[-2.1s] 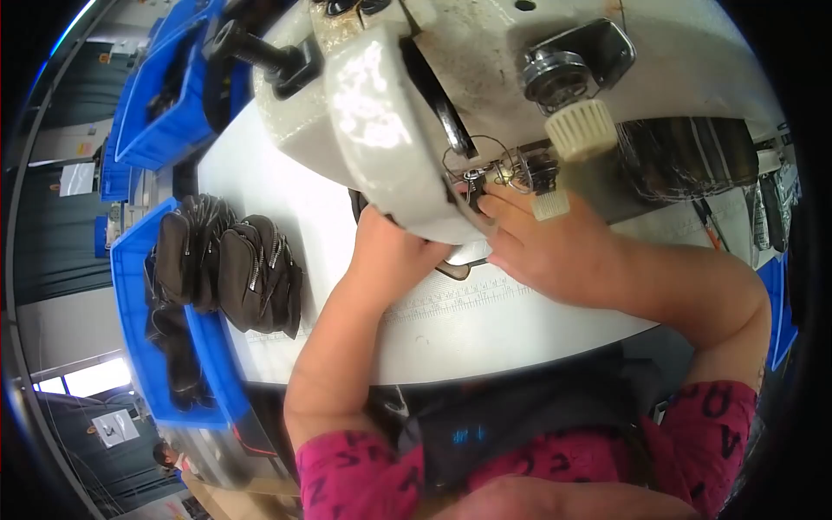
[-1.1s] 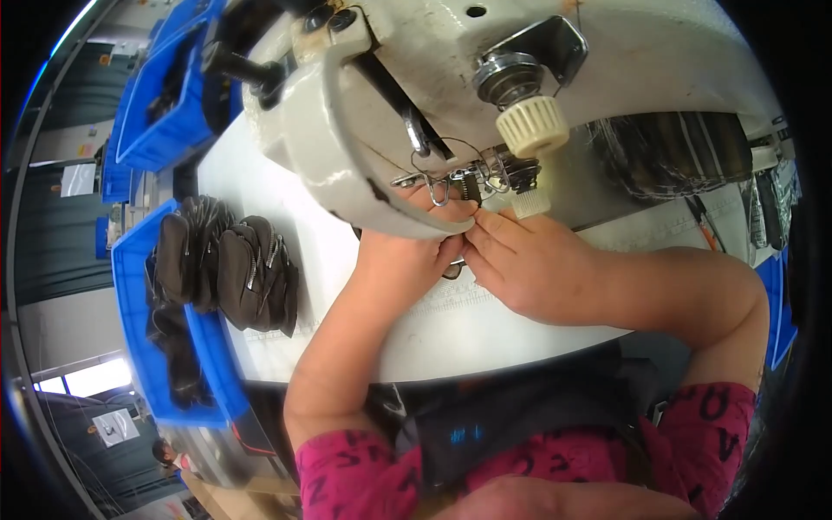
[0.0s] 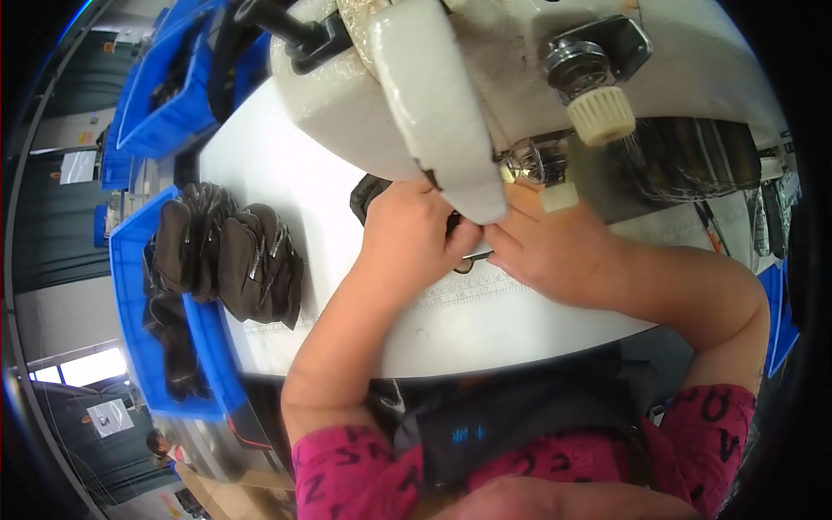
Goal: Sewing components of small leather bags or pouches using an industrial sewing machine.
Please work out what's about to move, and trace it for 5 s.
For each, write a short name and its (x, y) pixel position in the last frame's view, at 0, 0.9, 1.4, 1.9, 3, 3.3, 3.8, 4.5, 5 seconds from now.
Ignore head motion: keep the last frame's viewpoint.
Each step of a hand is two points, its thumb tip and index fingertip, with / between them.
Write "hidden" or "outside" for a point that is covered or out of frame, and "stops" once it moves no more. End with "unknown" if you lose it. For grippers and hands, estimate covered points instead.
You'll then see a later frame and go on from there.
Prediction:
dark pouch with plaid lining: (374, 199) (371, 212) (370, 216) (374, 227) (375, 219) (371, 201) (372, 202) (373, 199) (385, 216)
left hand: (457, 211)/(468, 178) (451, 201)/(451, 187) (448, 209)/(456, 192) (447, 205)/(453, 191) (454, 205)/(464, 186) (463, 193)/(465, 180) (467, 193)/(466, 182) (470, 206)/(478, 188) (475, 216)/(483, 191)
right hand: (516, 253)/(498, 227) (513, 248)/(509, 238) (512, 248)/(509, 240) (514, 252)/(511, 244) (511, 247)/(503, 233) (510, 247)/(500, 231) (523, 229)/(523, 224) (517, 211)/(495, 185) (532, 212)/(529, 211)

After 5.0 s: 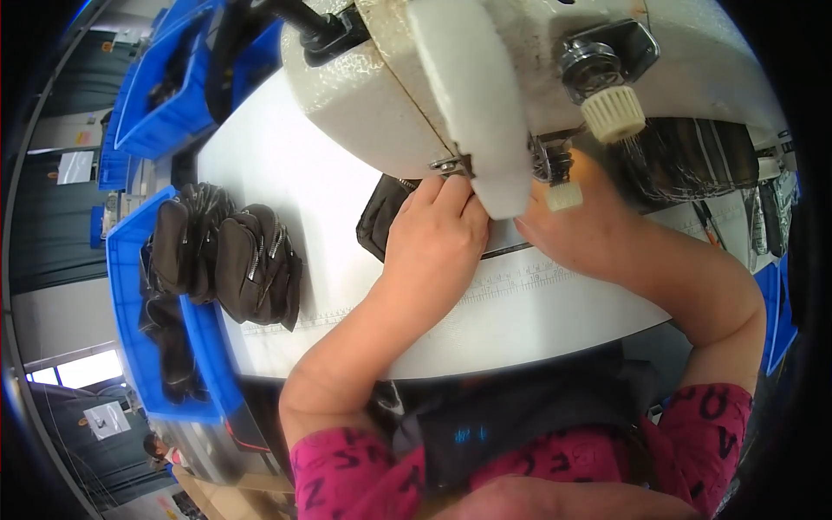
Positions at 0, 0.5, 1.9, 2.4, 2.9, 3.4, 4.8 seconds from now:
dark pouch with plaid lining: (386, 216) (400, 223) (458, 235) (454, 234) (455, 220) (446, 222) (416, 183)
left hand: (476, 216)/(484, 192) (481, 210)/(485, 181) (468, 248)/(464, 240) (475, 291)/(465, 240) (467, 264)/(460, 242) (475, 245)/(484, 213) (474, 193)/(478, 167)
right hand: (533, 212)/(530, 211) (531, 212)/(534, 210) (520, 255)/(530, 235) (521, 243)/(521, 234) (507, 244)/(520, 230) (517, 248)/(520, 244) (514, 203)/(518, 200)

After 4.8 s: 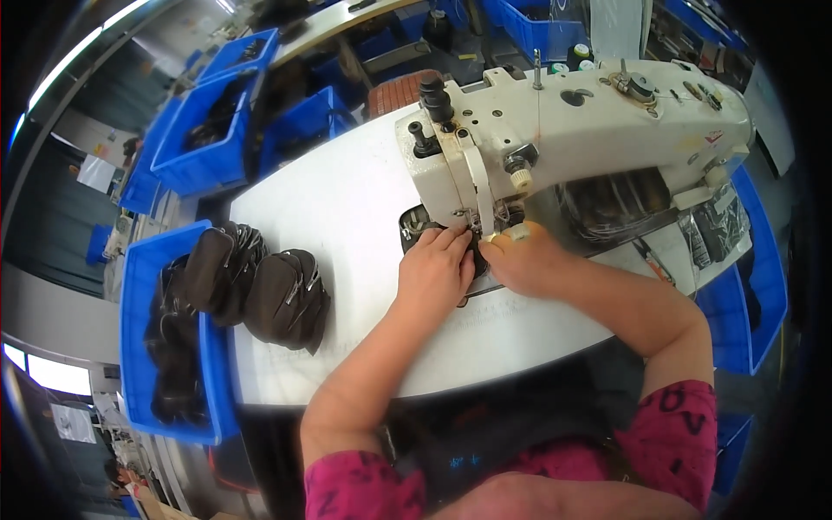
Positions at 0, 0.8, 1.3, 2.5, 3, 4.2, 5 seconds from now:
dark pouch with plaid lining: (432, 237) (390, 357) (373, 446) (360, 475) stops
dark brown zippered pouch piece: (279, 295) (279, 295) (279, 295) (287, 286) (402, 325) (412, 378) (485, 445)
plaid fabric panel: (616, 200) (616, 200) (616, 200) (616, 200) (601, 187) (462, 292) (462, 292)
left hand: (467, 254)/(470, 235) (434, 379)/(419, 342) (374, 461)/(353, 442) (265, 295)/(266, 293) (409, 358)/(407, 345) (376, 364)/(365, 361) (486, 429)/(491, 423)
right hand: (496, 263)/(498, 259) outside unknown

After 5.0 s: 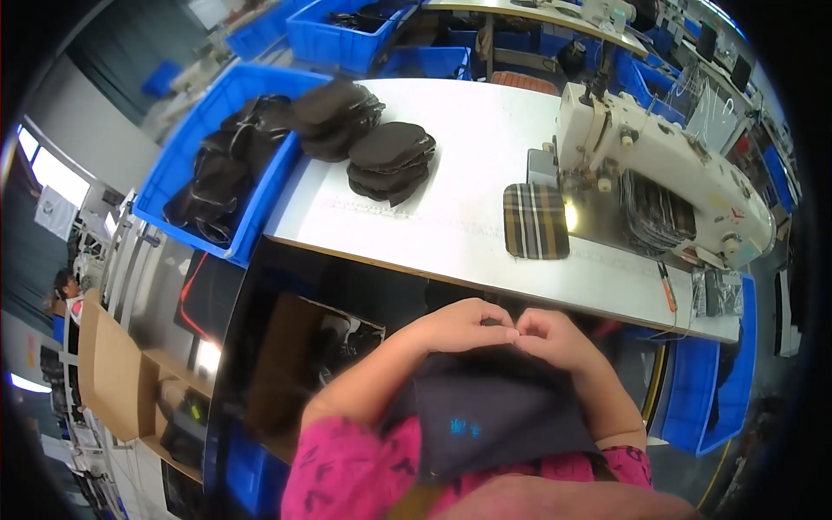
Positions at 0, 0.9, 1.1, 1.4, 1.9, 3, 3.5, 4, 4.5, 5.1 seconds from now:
dark brown zippered pouch piece: (501, 354) (519, 326) (504, 287) (525, 275) (532, 254) (559, 211) (552, 212) (556, 215) (555, 221) (561, 208)
plaid fabric panel: (536, 221) (536, 221) (536, 221) (536, 221) (536, 221) (548, 270) hidden hidden hidden hidden
left hand: (508, 338)/(510, 340) (474, 304)/(487, 301) (443, 262)/(469, 247) (461, 220)/(488, 240) (519, 252)/(512, 255) (534, 218)/(531, 211) (532, 214)/(530, 206) (535, 213)/(534, 206) (534, 215)/(534, 206) (529, 206)/(529, 198)
right hand: (515, 343)/(518, 341) (549, 298)/(536, 304) (526, 321)/(515, 323) (534, 312)/(546, 322) (541, 278)/(549, 280) (557, 257)/(556, 247) (546, 264)/(540, 249) (554, 267)/(552, 250) (559, 278)/(556, 259) (556, 267)/(553, 248)

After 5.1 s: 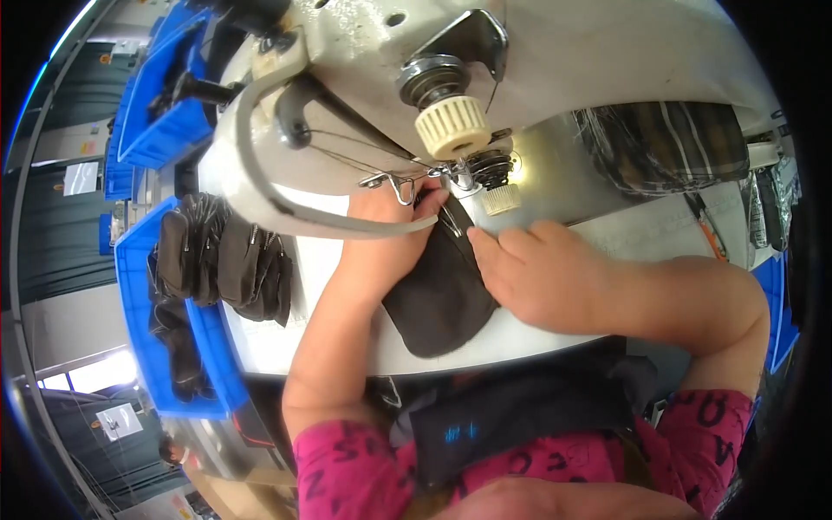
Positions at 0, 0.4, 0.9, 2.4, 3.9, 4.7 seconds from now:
dark brown zippered pouch piece: (439, 283) (425, 242) (419, 233) (391, 195) (395, 178) (399, 184)
left hand: (434, 203)/(427, 192) (421, 146)/(420, 124) (396, 165)/(392, 138) (452, 206)/(452, 182) (432, 190)/(433, 173) (435, 194)/(435, 174)
right hand: (513, 284)/(497, 259) (497, 240)/(505, 232) (487, 240)/(489, 213) (489, 249)/(479, 216) (473, 183)/(473, 181) (487, 194)/(448, 171)

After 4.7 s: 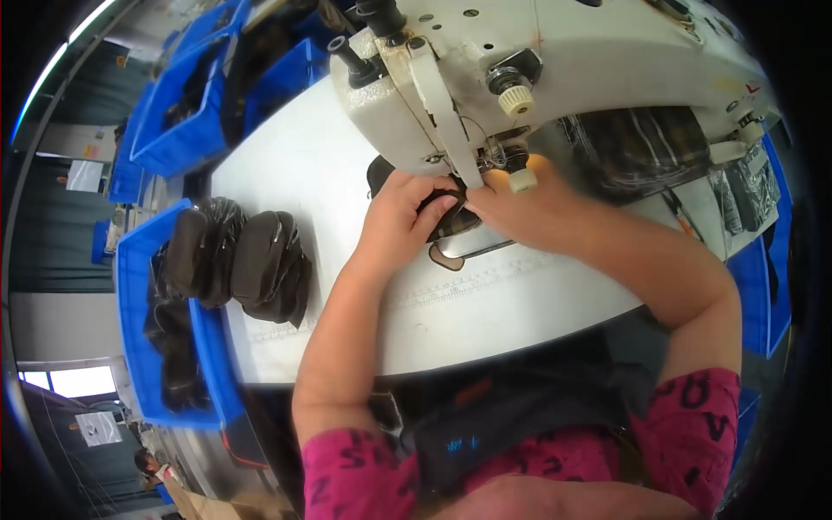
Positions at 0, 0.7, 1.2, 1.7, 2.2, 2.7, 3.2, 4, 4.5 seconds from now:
dark brown zippered pouch piece: (419, 195) (412, 206) (402, 201) (401, 203) (399, 207) (398, 209) (409, 213) (399, 216) (393, 211)
left hand: (450, 204)/(450, 188) (456, 217)/(459, 203) (454, 204)/(454, 188) (453, 200)/(454, 186) (461, 199)/(450, 192) (462, 193)/(447, 191) (446, 251)/(450, 197) (451, 231)/(466, 200) (453, 236)/(470, 198)
right hand: (494, 207)/(461, 186) (511, 252)/(508, 241) (509, 238)/(496, 217) (510, 236)/(479, 212) (506, 235)/(478, 208) (511, 232)/(479, 208) (507, 223)/(489, 208) (501, 241)/(489, 226) (503, 243)/(493, 229)

